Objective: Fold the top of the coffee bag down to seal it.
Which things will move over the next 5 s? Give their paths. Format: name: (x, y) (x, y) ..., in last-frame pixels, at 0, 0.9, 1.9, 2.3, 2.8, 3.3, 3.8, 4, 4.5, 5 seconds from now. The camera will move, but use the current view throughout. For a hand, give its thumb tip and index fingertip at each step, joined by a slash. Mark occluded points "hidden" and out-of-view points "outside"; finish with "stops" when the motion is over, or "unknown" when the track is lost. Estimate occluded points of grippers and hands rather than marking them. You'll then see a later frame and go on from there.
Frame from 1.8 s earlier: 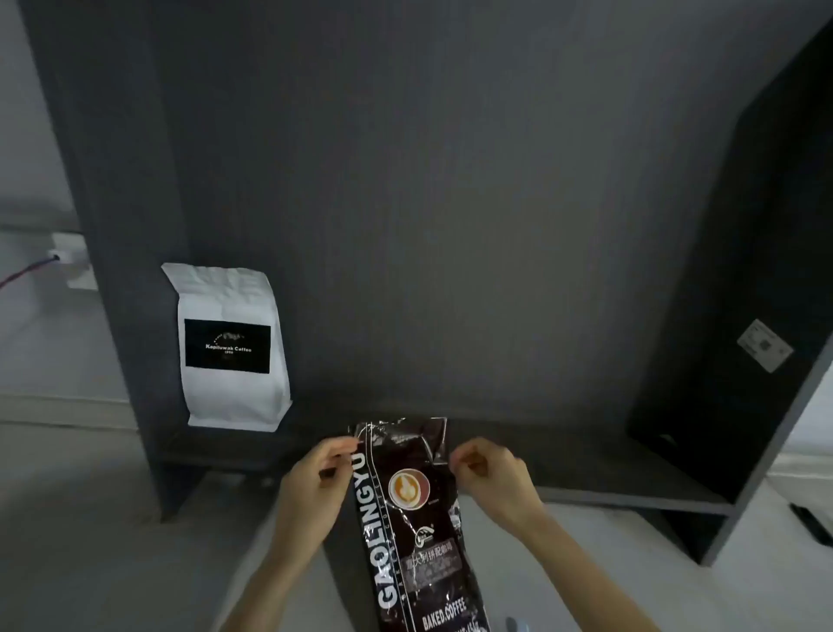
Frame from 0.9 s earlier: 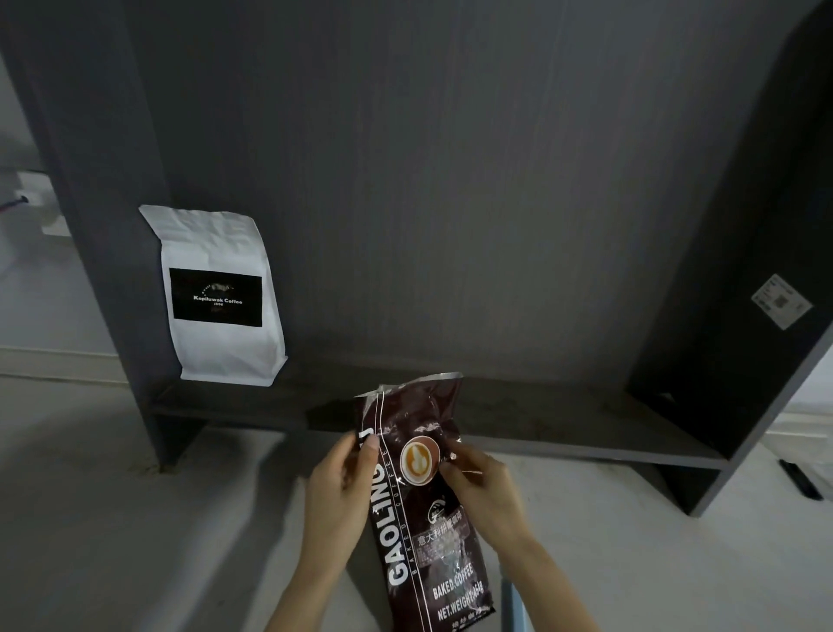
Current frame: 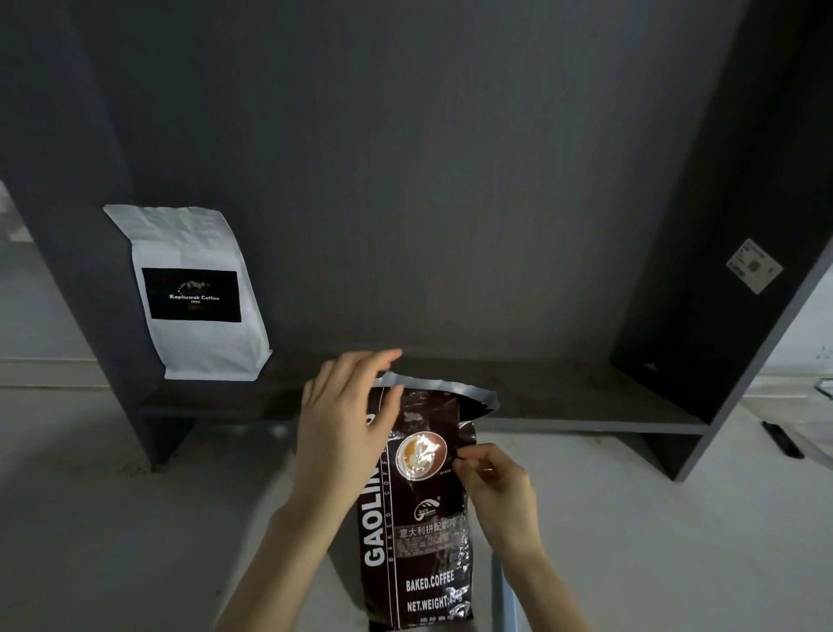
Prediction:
dark brown coffee bag: (419, 508) (421, 506) (420, 505) (427, 509) (432, 527) (434, 547) (430, 543) stops
left hand: (401, 384)/(397, 354) (466, 367)/(452, 371) (397, 478)/(395, 454) (385, 476)/(388, 471) (383, 472)/(395, 464) (369, 478)/(403, 477) (407, 491)/(406, 455) (403, 488)/(406, 465) (397, 486)/(404, 460) (388, 513)/(399, 487)
right hand: (456, 460)/(452, 457) (461, 472)/(461, 471) (470, 478)/(466, 475) (473, 473)/(476, 462) (488, 475)/(487, 471) (499, 486)/(477, 498) (477, 489)/(479, 449) (475, 487)/(470, 482) (475, 478)/(468, 480) (478, 504)/(472, 476)

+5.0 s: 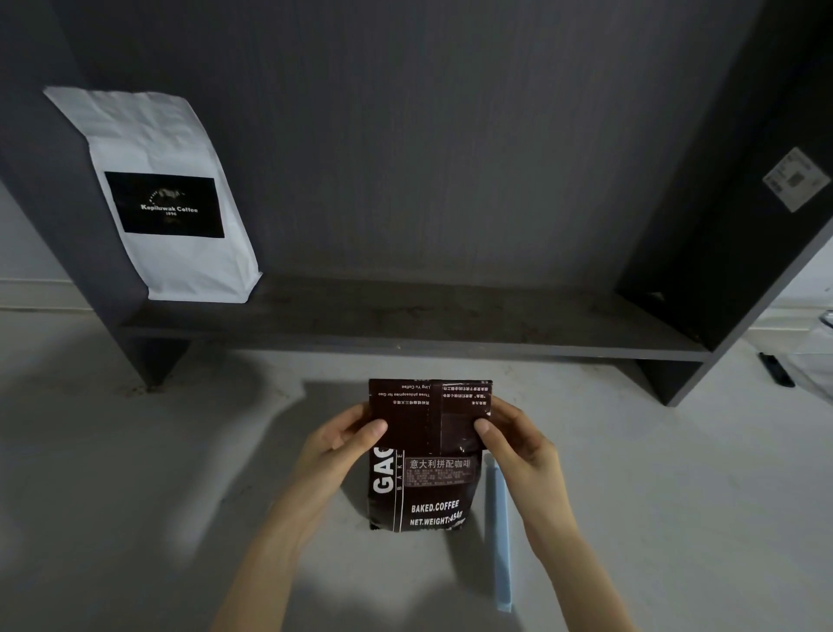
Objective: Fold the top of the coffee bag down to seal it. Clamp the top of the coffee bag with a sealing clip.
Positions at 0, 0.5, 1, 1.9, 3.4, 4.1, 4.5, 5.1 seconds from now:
light blue sealing clip: (500, 533) (500, 533) (501, 533) (541, 444) (481, 387) (478, 418) (481, 412) (516, 372)
left hand: (386, 430)/(397, 407) (385, 421)/(382, 399) (387, 420)/(386, 401) (410, 395)/(411, 377) (401, 359)/(432, 377) (391, 364)/(420, 371) (410, 407)/(404, 370) (389, 415)/(383, 353)
right hand: (478, 423)/(473, 397) (475, 421)/(479, 416) (494, 483)/(503, 465) (528, 416)/(521, 395) (469, 392)/(466, 380) (509, 445)/(508, 434) (521, 426)/(520, 414) (547, 396)/(549, 384)

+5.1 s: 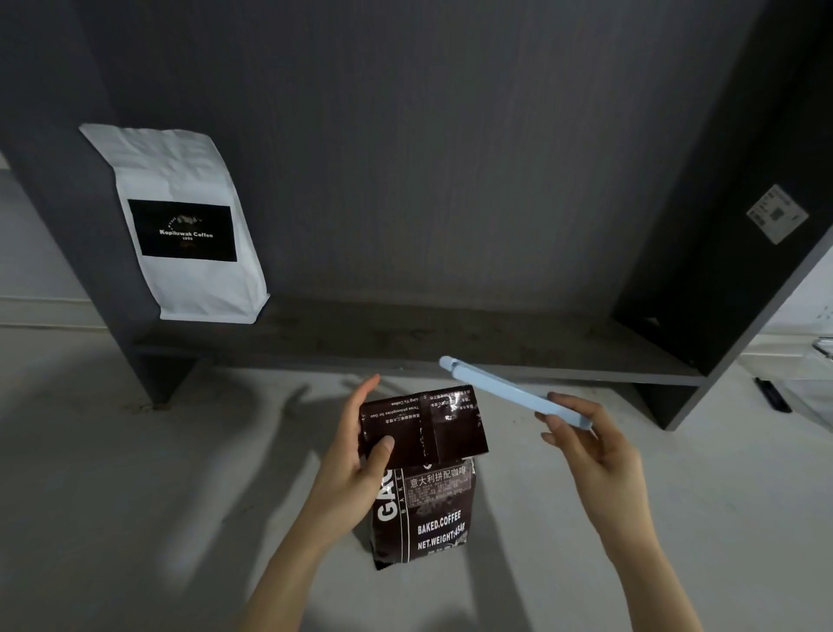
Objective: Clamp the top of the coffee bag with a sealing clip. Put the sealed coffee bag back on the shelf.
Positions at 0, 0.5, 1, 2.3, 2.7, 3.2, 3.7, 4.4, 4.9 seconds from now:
dark brown coffee bag: (423, 476) (432, 476) (428, 478) (426, 477) (429, 478) (430, 477) (427, 470) (424, 468) (374, 355)
light blue sealing clip: (514, 394) (477, 406) (446, 414) (428, 419) (428, 420) (428, 418) (423, 406) (420, 402) (368, 284)
left hand: (392, 434)/(387, 373) (408, 430)/(405, 364) (402, 446)/(397, 403) (383, 418)/(393, 396) (382, 421)/(391, 406) (379, 419)/(384, 406) (401, 463)/(397, 422) (407, 492)/(396, 456) (345, 374)/(333, 335)
right hand: (545, 417)/(546, 406) (510, 430)/(510, 410) (485, 426)/(482, 399) (470, 423)/(471, 405) (471, 424)/(472, 408) (471, 424)/(471, 410) (457, 461)/(468, 418) (452, 481)/(460, 450) (407, 367)/(414, 351)

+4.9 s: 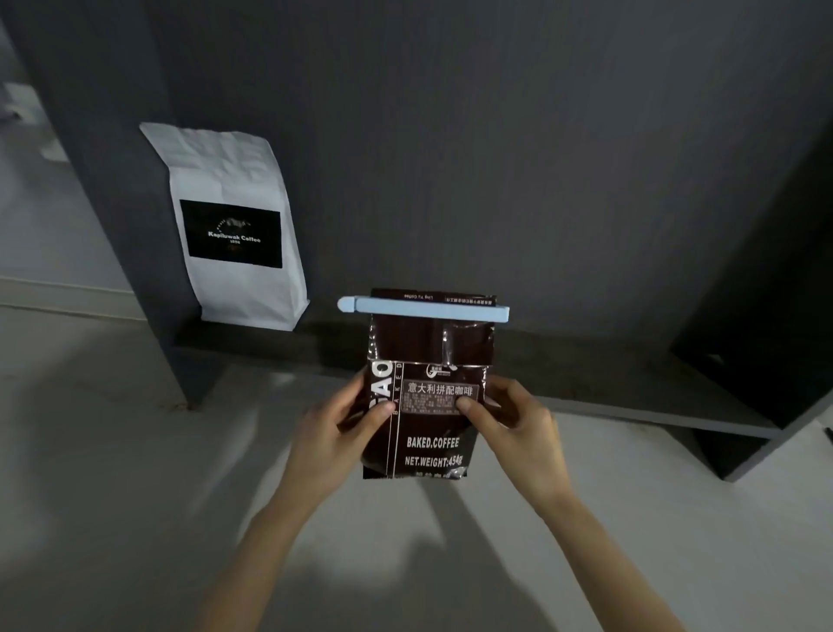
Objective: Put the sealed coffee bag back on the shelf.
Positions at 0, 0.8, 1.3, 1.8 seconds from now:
dark brown coffee bag: (426, 386) (352, 275) stops
light blue sealing clip: (424, 309) (346, 210) (349, 211) (347, 204)
left hand: (394, 404)/(386, 363) (317, 280)/(320, 270) (317, 279)/(323, 281) (328, 282)/(314, 250)
right hand: (459, 400)/(468, 383) (374, 280)/(386, 274) (374, 282)/(387, 277) (399, 298)/(414, 268)

